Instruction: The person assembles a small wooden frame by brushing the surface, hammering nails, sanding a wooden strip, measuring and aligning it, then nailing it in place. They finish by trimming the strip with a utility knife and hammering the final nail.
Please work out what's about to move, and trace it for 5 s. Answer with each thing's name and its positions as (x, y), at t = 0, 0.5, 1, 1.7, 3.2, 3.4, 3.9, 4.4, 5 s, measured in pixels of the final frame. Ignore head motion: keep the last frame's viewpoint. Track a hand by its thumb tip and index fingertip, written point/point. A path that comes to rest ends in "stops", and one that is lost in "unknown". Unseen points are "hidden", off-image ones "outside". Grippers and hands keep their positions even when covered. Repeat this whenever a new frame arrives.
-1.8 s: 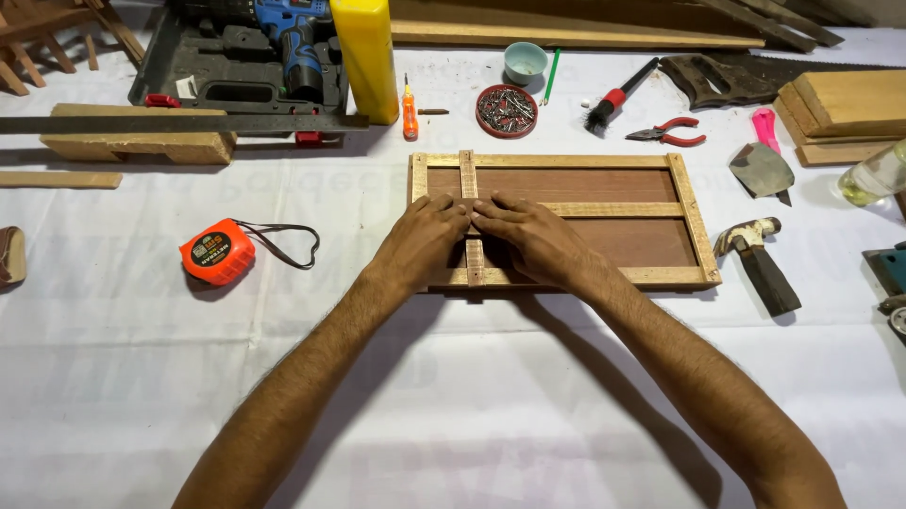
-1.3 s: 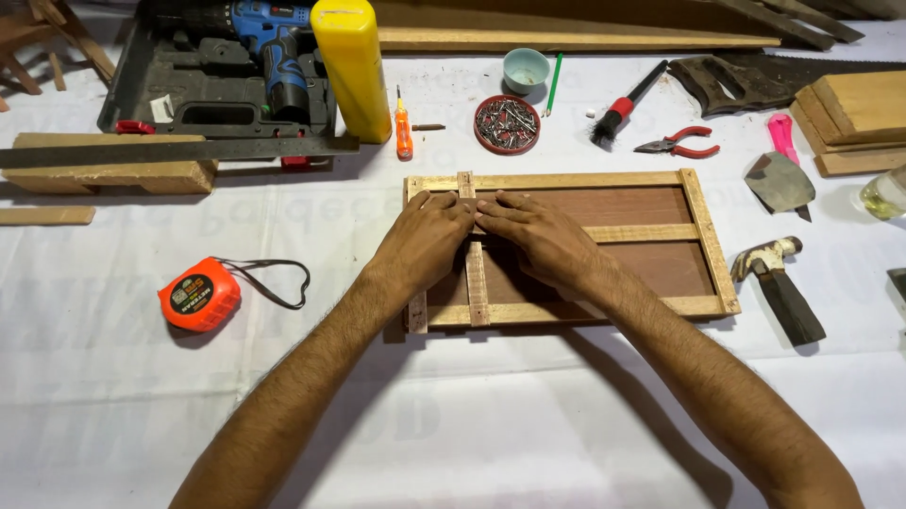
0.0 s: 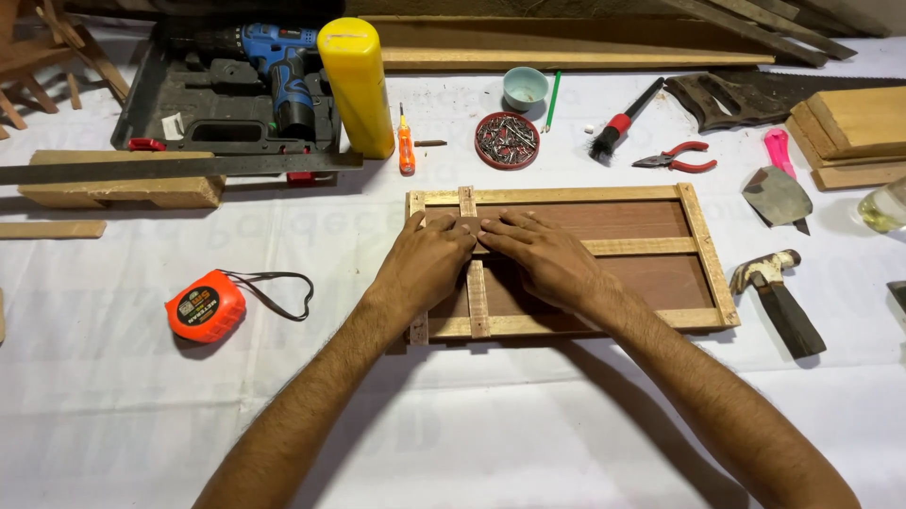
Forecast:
small folded brown sandpaper: (471, 226) (470, 219) (478, 262) (469, 211) (461, 218) (468, 247) (470, 226) (459, 194) (261, 210)
left hand: (459, 255)/(461, 248) (450, 246)/(460, 242) (464, 293)/(473, 275) (447, 243)/(465, 227) (454, 245)/(458, 234) (457, 288)/(463, 257) (457, 263)/(462, 241) (445, 210)/(445, 202) (248, 218)/(245, 213)
right hand: (508, 263)/(481, 235) (512, 260)/(479, 226) (505, 315)/(491, 272) (511, 249)/(478, 218) (511, 258)/(473, 227) (502, 291)/(479, 257) (513, 269)/(477, 234) (495, 217)/(464, 190) (312, 222)/(284, 208)

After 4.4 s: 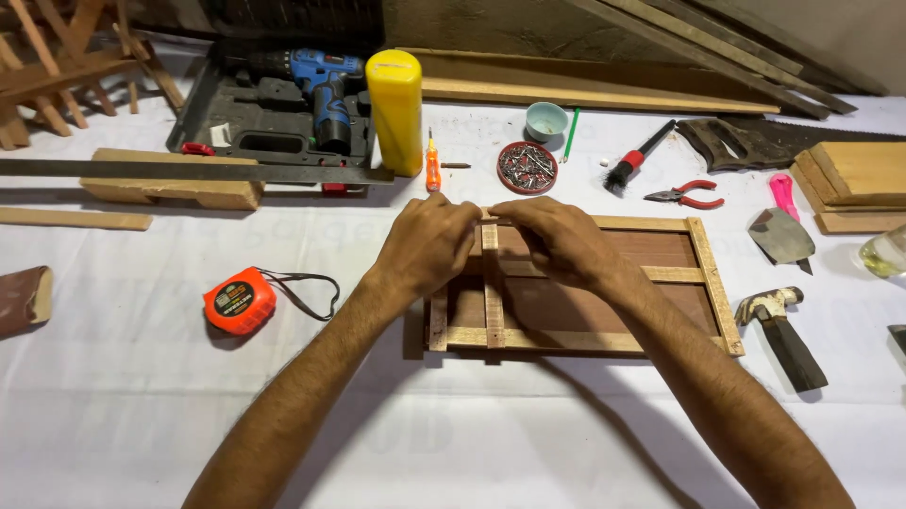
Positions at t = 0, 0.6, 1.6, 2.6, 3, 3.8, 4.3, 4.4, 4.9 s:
small folded brown sandpaper: (486, 215) (311, 218) (331, 242) stops
claw hammer with black handle: (783, 335) (783, 335) (783, 335) (783, 335) (783, 335) (783, 335) (775, 341) (786, 338) (764, 329)
left hand: (472, 229)/(472, 222) (293, 225)/(290, 220) (425, 247)/(424, 222) (494, 294)/(488, 244) (502, 305)/(499, 256) (517, 300)/(514, 245) (682, 302)/(700, 274) (721, 321)/(733, 288) (745, 332)/(755, 308)
right hand: (517, 238)/(490, 212) (348, 232)/(324, 218) (466, 238)/(460, 222) (520, 232)/(495, 212) (499, 244)/(494, 213) (556, 252)/(551, 220) (757, 317)/(762, 290) (781, 329)/(793, 308) (767, 345)/(791, 345)

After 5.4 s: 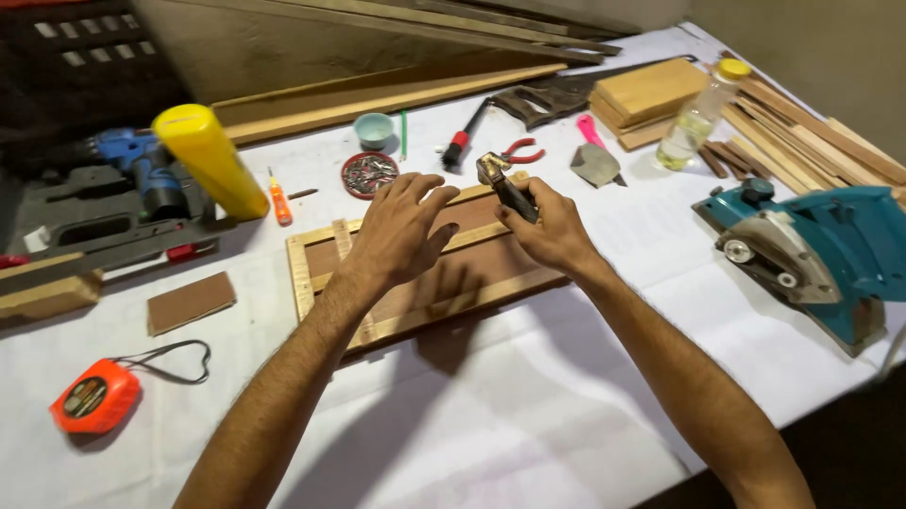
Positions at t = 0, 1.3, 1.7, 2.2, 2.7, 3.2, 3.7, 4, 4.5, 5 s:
claw hammer with black handle: (511, 192) (364, 206) (362, 181) (406, 189) (541, 222) (617, 252) (623, 254) (629, 262) stops
pink utility knife: (590, 136) (590, 136) (590, 136) (590, 136) (590, 136) (590, 136) (590, 136) (590, 136) (590, 136) (611, 136)
left hand: (454, 231)/(451, 191) (346, 291)/(332, 247) (346, 292)/(331, 249) (346, 293)/(337, 248) (498, 252)/(496, 212) (592, 261)/(580, 239) (588, 261)/(577, 238) (574, 233)/(565, 213) (583, 186)/(577, 167) (586, 169)/(587, 143)
right hand: (499, 210)/(509, 201) (349, 211)/(358, 206) (343, 202)/(349, 192) (394, 207)/(407, 206) (544, 233)/(549, 219) (623, 260)/(637, 247) (613, 252)/(624, 238) (623, 212)/(634, 210) (605, 188)/(623, 176) (634, 166)/(639, 162)

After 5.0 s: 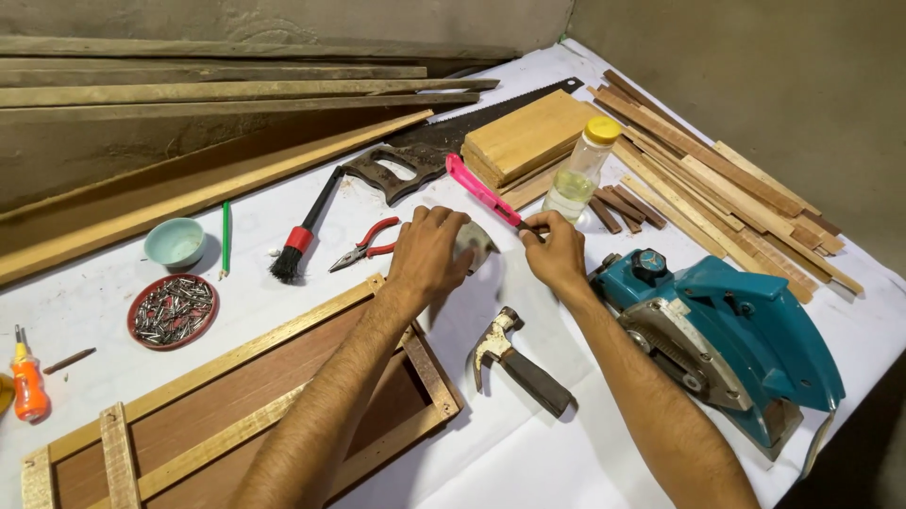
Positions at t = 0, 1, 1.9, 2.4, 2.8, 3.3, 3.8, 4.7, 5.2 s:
pink utility knife: (491, 198) (299, 334) (237, 422) (226, 443) (183, 421) (216, 428) (208, 439) (204, 441) (200, 445)
left hand: (465, 253)/(461, 219) (280, 407)/(277, 384) (129, 446)/(169, 381) (120, 461)/(167, 399) (42, 470)/(95, 403) (117, 460)/(154, 397) (82, 466)/(114, 389) (70, 478)/(91, 402) (49, 479)/(88, 409)
right hand: (522, 233)/(528, 225) (305, 313)/(271, 321) (198, 429)/(197, 457) (164, 473)/(166, 489) (180, 462)/(174, 483) (180, 456)/(208, 491) (157, 484)/(157, 503) (169, 466)/(177, 497) (168, 486)/(153, 493)

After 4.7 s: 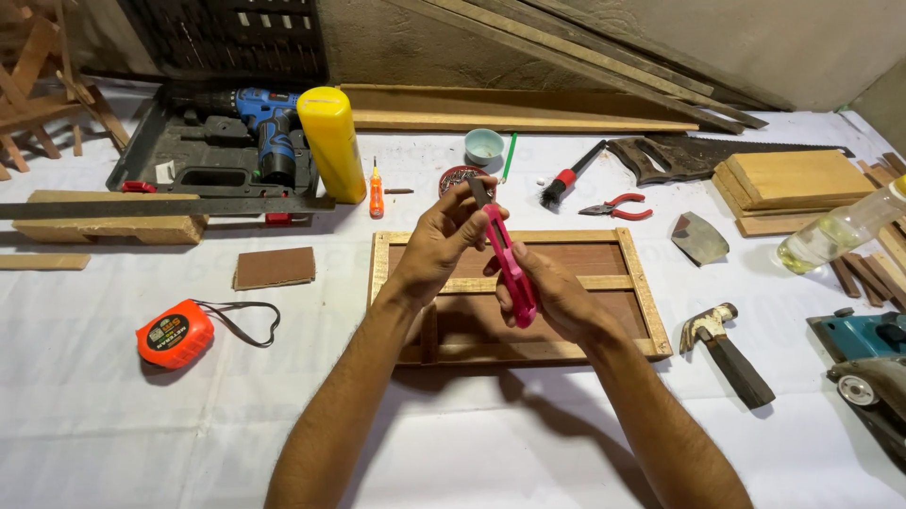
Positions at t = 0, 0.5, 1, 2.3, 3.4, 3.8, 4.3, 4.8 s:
pink utility knife: (505, 256) (505, 256) (496, 237) (473, 249) (468, 275) (466, 257) (469, 265) (468, 256)
left hand: (486, 216)/(496, 185) (475, 212)/(491, 189) (504, 230)/(515, 229) (412, 279)/(413, 248) (416, 290)/(424, 270) (419, 275)/(425, 252) (413, 284)/(425, 265) (414, 275)/(426, 254)
right hand: (517, 246)/(490, 276) (514, 257)/(489, 262) (514, 262)/(492, 239) (473, 253)/(472, 240) (467, 277)/(467, 268) (465, 257)/(465, 252) (467, 264)/(466, 258) (466, 256)/(469, 252)

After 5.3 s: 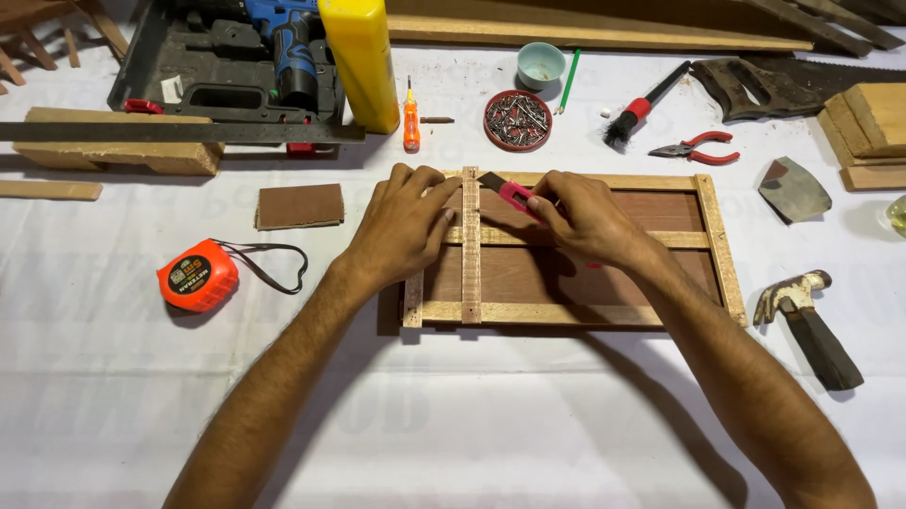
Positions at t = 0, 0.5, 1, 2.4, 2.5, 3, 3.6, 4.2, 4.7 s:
pink utility knife: (532, 205) (520, 259) (515, 235) (517, 222) (517, 221) (519, 265) (519, 225) (521, 269) (519, 228)
left hand: (449, 217)/(456, 184) (466, 309)/(461, 259) (491, 290)/(471, 238) (493, 274)/(477, 221) (494, 272)/(477, 221) (494, 323)/(475, 267) (498, 277)/(478, 224) (489, 343)/(472, 273) (490, 289)/(472, 227)
right hand: (531, 204)/(536, 202) (519, 280)/(501, 245) (525, 253)/(503, 224) (518, 238)/(506, 211) (517, 239)/(506, 212) (523, 282)/(508, 253) (520, 239)/(509, 215) (524, 288)/(512, 258) (522, 245)/(507, 216)

